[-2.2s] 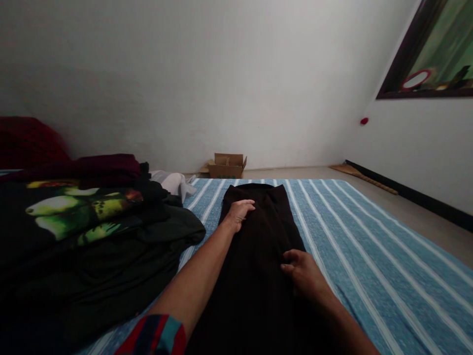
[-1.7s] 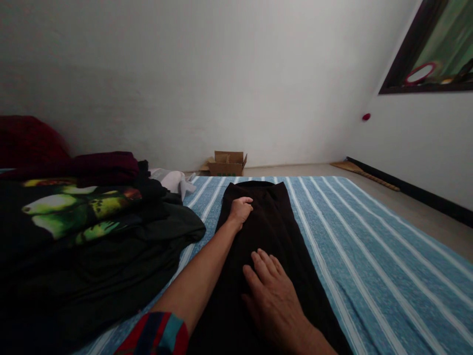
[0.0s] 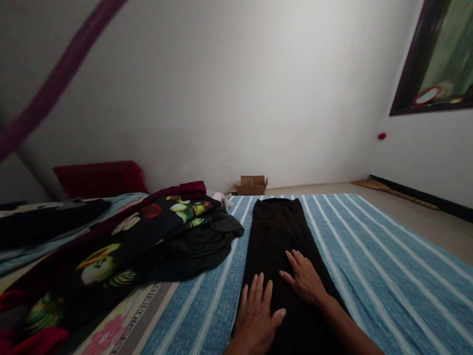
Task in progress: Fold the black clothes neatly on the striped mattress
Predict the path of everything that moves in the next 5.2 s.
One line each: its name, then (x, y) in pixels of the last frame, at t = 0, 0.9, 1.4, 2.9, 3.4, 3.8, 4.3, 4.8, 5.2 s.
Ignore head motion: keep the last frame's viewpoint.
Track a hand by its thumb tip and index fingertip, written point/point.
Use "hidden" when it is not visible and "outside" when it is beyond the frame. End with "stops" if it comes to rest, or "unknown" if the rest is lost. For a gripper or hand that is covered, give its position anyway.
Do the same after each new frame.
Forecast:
left hand: (282, 311)/(272, 281) (283, 345)/(272, 304) outside/(253, 317) outside/(247, 326) outside/(258, 331) outside/(264, 337) outside outside outside/(296, 354)
right hand: (280, 272)/(286, 253) (288, 289)/(292, 265) outside/(288, 344) outside/(292, 346) outside/(292, 347) outside outside outside outside/(310, 339)

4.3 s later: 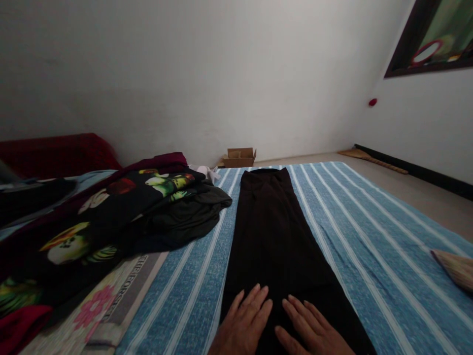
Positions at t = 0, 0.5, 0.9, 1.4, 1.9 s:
left hand: (267, 348)/(274, 304) (259, 336)/(278, 305) outside/(276, 297) (277, 272)/(277, 257) (286, 248)/(286, 237)
right hand: (290, 343)/(277, 329) (272, 352)/(268, 343) (293, 302)/(289, 285) (283, 289)/(282, 278) (282, 286)/(282, 283)

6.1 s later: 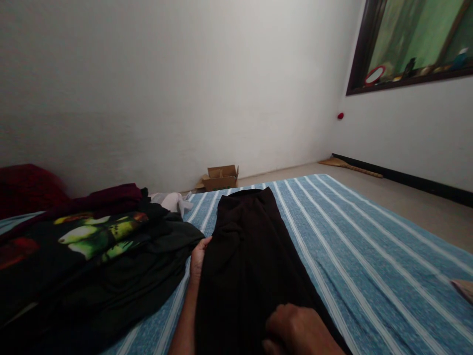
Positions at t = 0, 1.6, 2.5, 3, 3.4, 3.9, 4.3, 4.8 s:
black trousers: (255, 268) (250, 260) (251, 258) (253, 257) (252, 255) (254, 253) (254, 252) (253, 249)
left hand: (213, 240)/(220, 232) (223, 236)/(224, 234) (252, 240)/(250, 229) (264, 245)/(254, 230) (265, 246)/(255, 229) (261, 239)/(268, 238) (253, 236)/(260, 237) (222, 235)/(234, 235)
right hand: (267, 331)/(272, 333) (247, 235)/(245, 235) (258, 224)/(251, 225) (259, 228)/(259, 230) (263, 223)/(262, 228) (270, 230)/(268, 230) (270, 227)/(268, 228) (264, 224)/(260, 226)

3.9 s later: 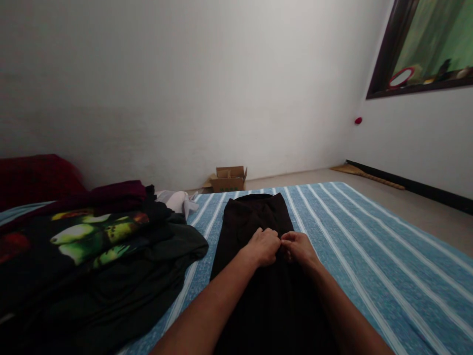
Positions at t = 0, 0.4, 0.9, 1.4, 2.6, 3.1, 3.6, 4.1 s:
black trousers: (262, 269) (262, 268) (262, 266) (259, 265) (260, 257) stops
left hand: (271, 254)/(279, 252) (262, 250)/(271, 252) (228, 246)/(242, 247) (225, 244)/(235, 246) (253, 216)/(257, 213) (251, 214)/(253, 212) (253, 208)/(252, 207) (244, 217)/(243, 212)
right hand: (281, 243)/(280, 243) (281, 239)/(280, 241) (276, 236)/(271, 238) (249, 246)/(246, 245) (255, 283)/(257, 260) (253, 285)/(251, 261) stops

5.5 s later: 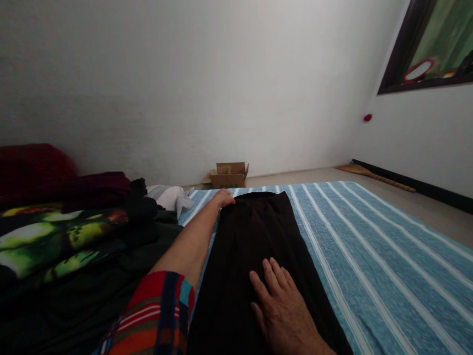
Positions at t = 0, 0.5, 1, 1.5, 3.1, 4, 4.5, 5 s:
right hand: (252, 303)/(250, 275) (253, 303)/(250, 274) (252, 303)/(250, 275) (252, 305)/(250, 277) (252, 304)/(250, 277) (256, 304)/(250, 278) (271, 217)/(269, 212) (264, 215)/(264, 215)

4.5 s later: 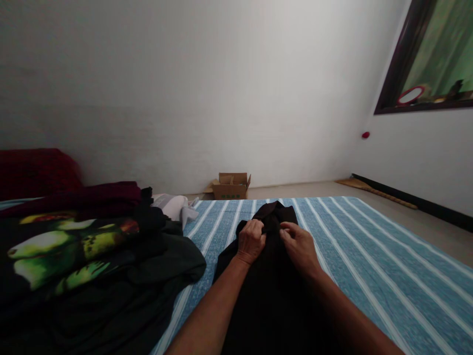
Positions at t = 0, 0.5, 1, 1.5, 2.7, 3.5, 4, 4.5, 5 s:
black trousers: (268, 276) (267, 278) (270, 280) (268, 278) (262, 281) (262, 279) (262, 280) (263, 283) (268, 302)
left hand: (260, 231)/(265, 231) (259, 234)/(265, 234) (263, 233)/(267, 231) (262, 222)/(262, 224) (240, 213)/(236, 214) (239, 208)/(237, 205) (236, 206)/(235, 210) (236, 213)/(235, 212) (249, 232)/(251, 227)
right hand: (280, 231)/(278, 226) (272, 228)/(271, 229) (277, 225)/(277, 225) (266, 211)/(268, 210) (264, 238)/(259, 232) (267, 237)/(261, 233) (266, 236)/(261, 234) (267, 236)/(261, 233) (275, 260)/(267, 256)

